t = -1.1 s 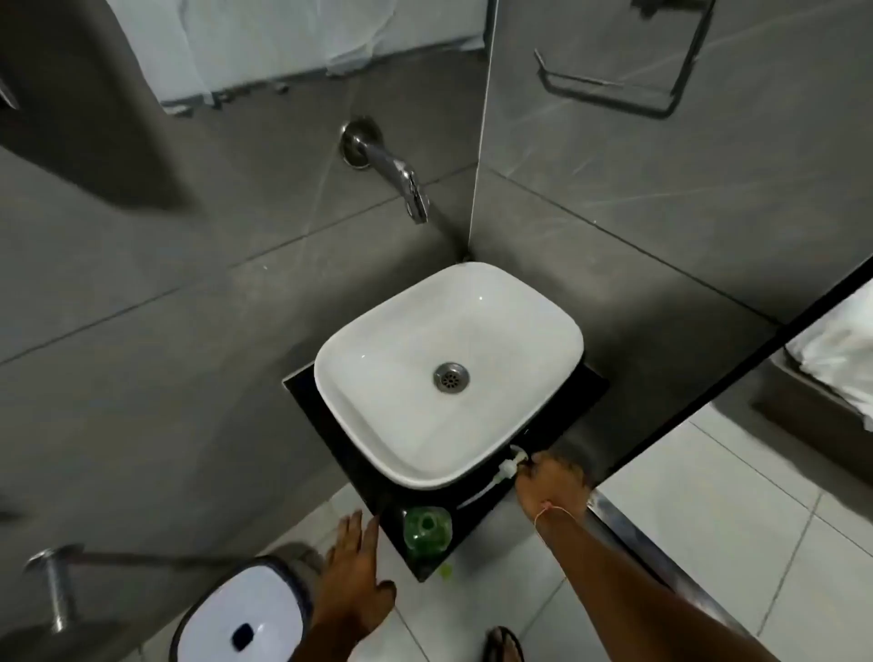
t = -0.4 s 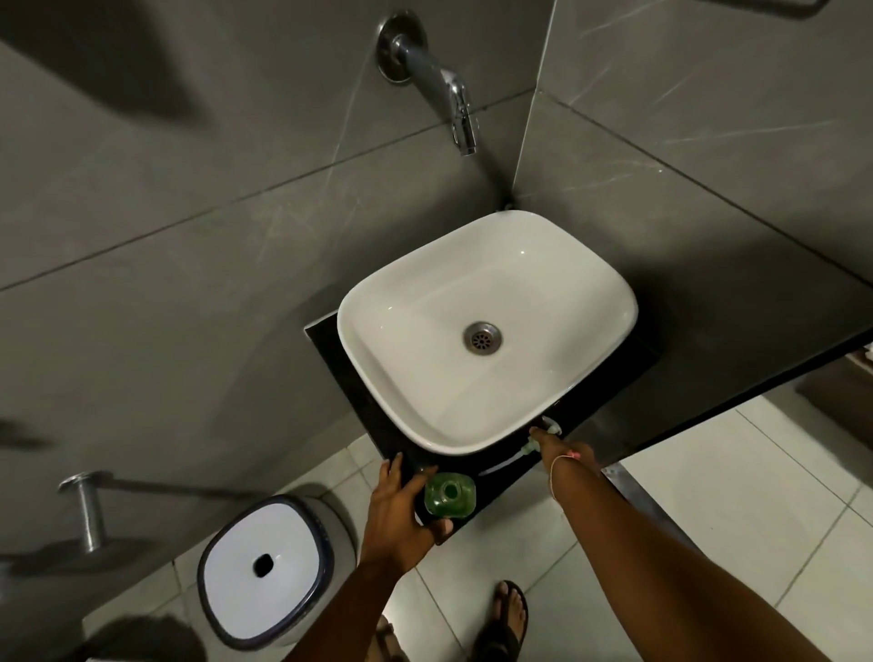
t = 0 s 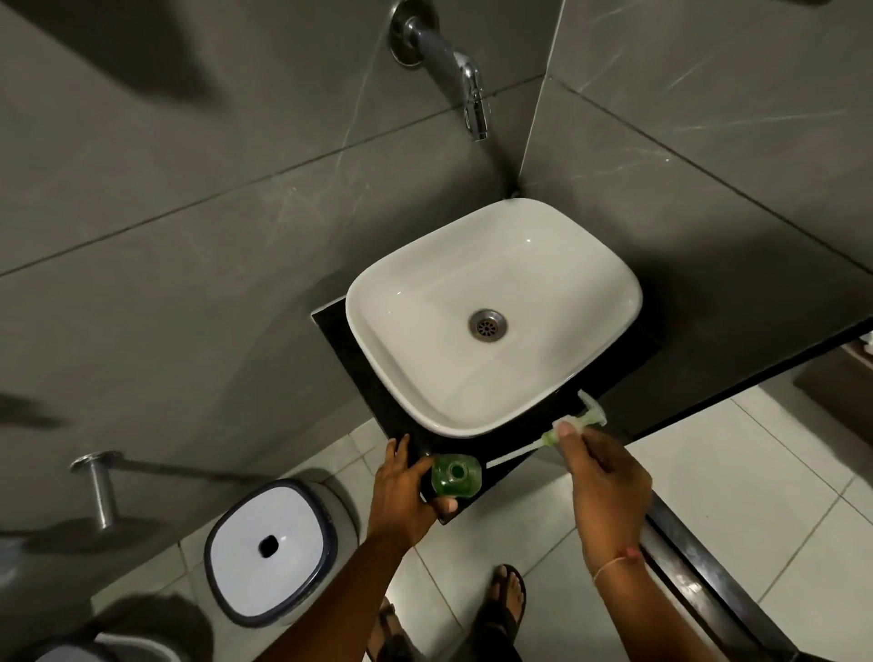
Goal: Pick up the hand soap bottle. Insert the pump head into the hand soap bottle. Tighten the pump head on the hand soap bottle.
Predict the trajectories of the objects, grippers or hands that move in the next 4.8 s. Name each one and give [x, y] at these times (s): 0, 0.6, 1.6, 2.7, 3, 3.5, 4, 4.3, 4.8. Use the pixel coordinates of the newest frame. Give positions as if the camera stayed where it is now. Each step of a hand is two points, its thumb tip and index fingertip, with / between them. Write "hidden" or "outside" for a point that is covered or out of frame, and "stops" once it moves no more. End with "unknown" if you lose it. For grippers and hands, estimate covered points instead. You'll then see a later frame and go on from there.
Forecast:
white pump head with tube: [570, 426] [465, 463] [460, 464] [456, 467] [462, 464] [464, 468] stops
right hand: [563, 428]/[563, 452] [460, 476]/[477, 458] [434, 483]/[461, 458] [433, 485]/[459, 454] [430, 479]/[467, 465] [443, 483]/[456, 455] [442, 483]/[450, 454] [434, 485]/[460, 462] [470, 462]/[452, 445]

